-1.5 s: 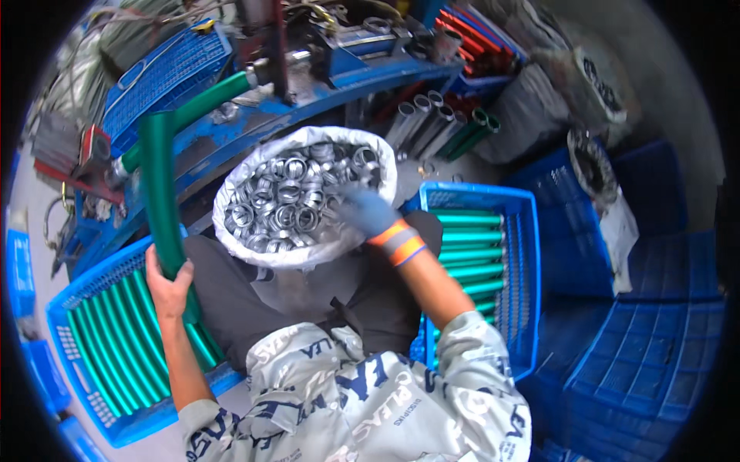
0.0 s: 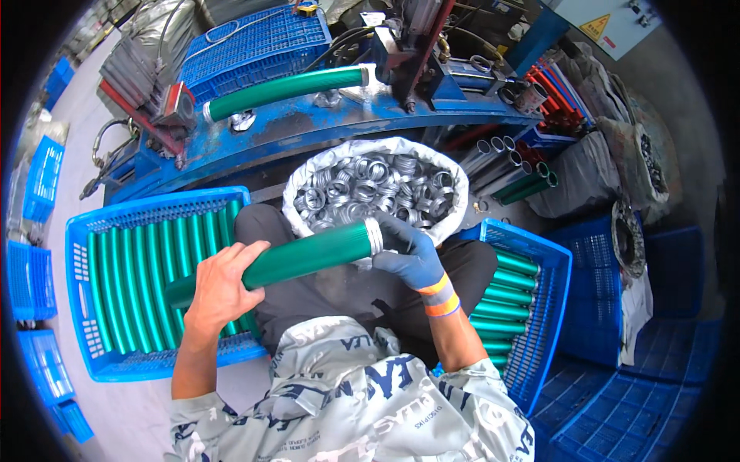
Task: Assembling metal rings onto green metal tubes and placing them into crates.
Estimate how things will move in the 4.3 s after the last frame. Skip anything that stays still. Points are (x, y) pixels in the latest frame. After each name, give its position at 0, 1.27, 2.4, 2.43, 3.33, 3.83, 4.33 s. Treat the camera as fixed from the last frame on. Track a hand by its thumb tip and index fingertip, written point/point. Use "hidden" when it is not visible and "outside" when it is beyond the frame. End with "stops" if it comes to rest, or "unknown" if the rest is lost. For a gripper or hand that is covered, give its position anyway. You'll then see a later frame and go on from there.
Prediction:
green metal tube: (287, 87) (287, 87) (287, 87) (287, 87) (273, 86) (421, 1) (610, 236)
green metal tube: (283, 261) (245, 253) (259, 253) (258, 254) (223, 217) (276, 121) (285, 88)
silver metal ring: (375, 236) (133, 248) (144, 266) (144, 268) (141, 260) (175, 147) (202, 114)
silver metal ring: hidden (393, 218) (371, 238) (369, 238) (302, 174) (377, 99) (368, 75)
left hand: (255, 287)/(265, 246) (211, 255)/(227, 235) (234, 255)/(244, 239) (235, 255)/(244, 239) (194, 229)/(213, 214) (266, 116)/(272, 115) (280, 77)/(285, 91)
right hand: (375, 263)/(374, 218) (421, 218)/(393, 209) (375, 255)/(373, 210) (373, 251)/(371, 210) (314, 94)/(318, 61) (422, 79)/(444, 37) (574, 279)/(572, 260)

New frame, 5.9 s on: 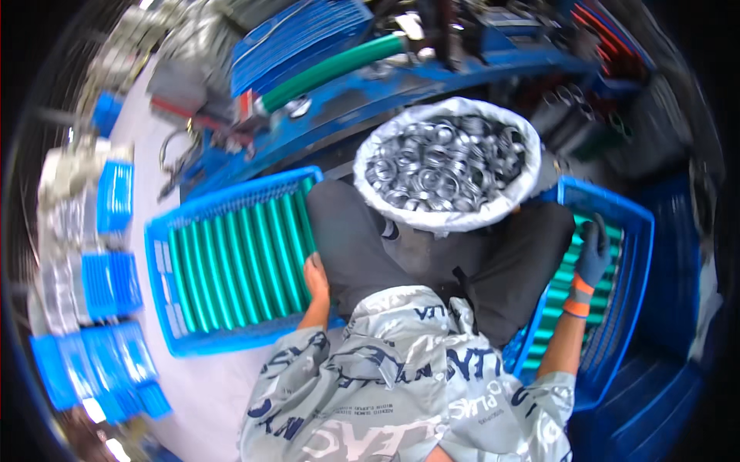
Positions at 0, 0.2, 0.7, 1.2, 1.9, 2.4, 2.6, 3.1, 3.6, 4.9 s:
green metal tube: hidden hidden (300, 224) (287, 191) (329, 227) (335, 229) (335, 227) (262, 218) (309, 228) (284, 198)
silver metal ring: hidden hidden hidden (430, 171) (440, 189) (432, 194) (432, 185) (147, 205) (209, 258) (214, 256)
silver metal ring: hidden hidden hidden hidden hidden hidden hidden hidden (440, 182) (350, 147)
left hand: (312, 256)/(312, 252) (308, 259)/(309, 255) (318, 249)/(303, 246) (293, 238)/(271, 218) (309, 251)/(311, 215) (314, 255)/(316, 218) (321, 251)/(320, 215) (280, 225)/(279, 199) (273, 234)/(289, 217) (244, 223)/(267, 205)
right hand: (588, 226)/(591, 215) (433, 183)/(438, 148) (431, 192)/(450, 187) (448, 168)/(435, 159) (436, 218)/(442, 154) (433, 216)/(432, 168) (435, 203)/(431, 163) (447, 192)/(453, 184) (437, 186)/(442, 183) (337, 66)/(345, 38)

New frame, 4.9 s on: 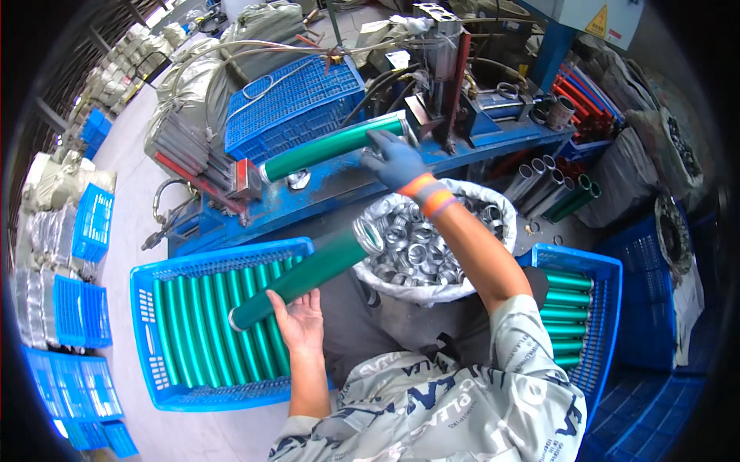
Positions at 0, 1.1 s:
green metal tube: (333, 143) (621, 225)
green metal tube: (306, 275) (333, 144)
silver metal ring: (264, 173) (661, 132)
silver metal ring: (404, 122) (543, 313)
silver metal ring: (235, 320) (260, 173)
silver metal ring: (369, 236) (406, 121)
left hand: (269, 294)/(288, 279) (326, 135)/(334, 142)
right hand: (365, 160)/(372, 131) (590, 289)/(586, 258)

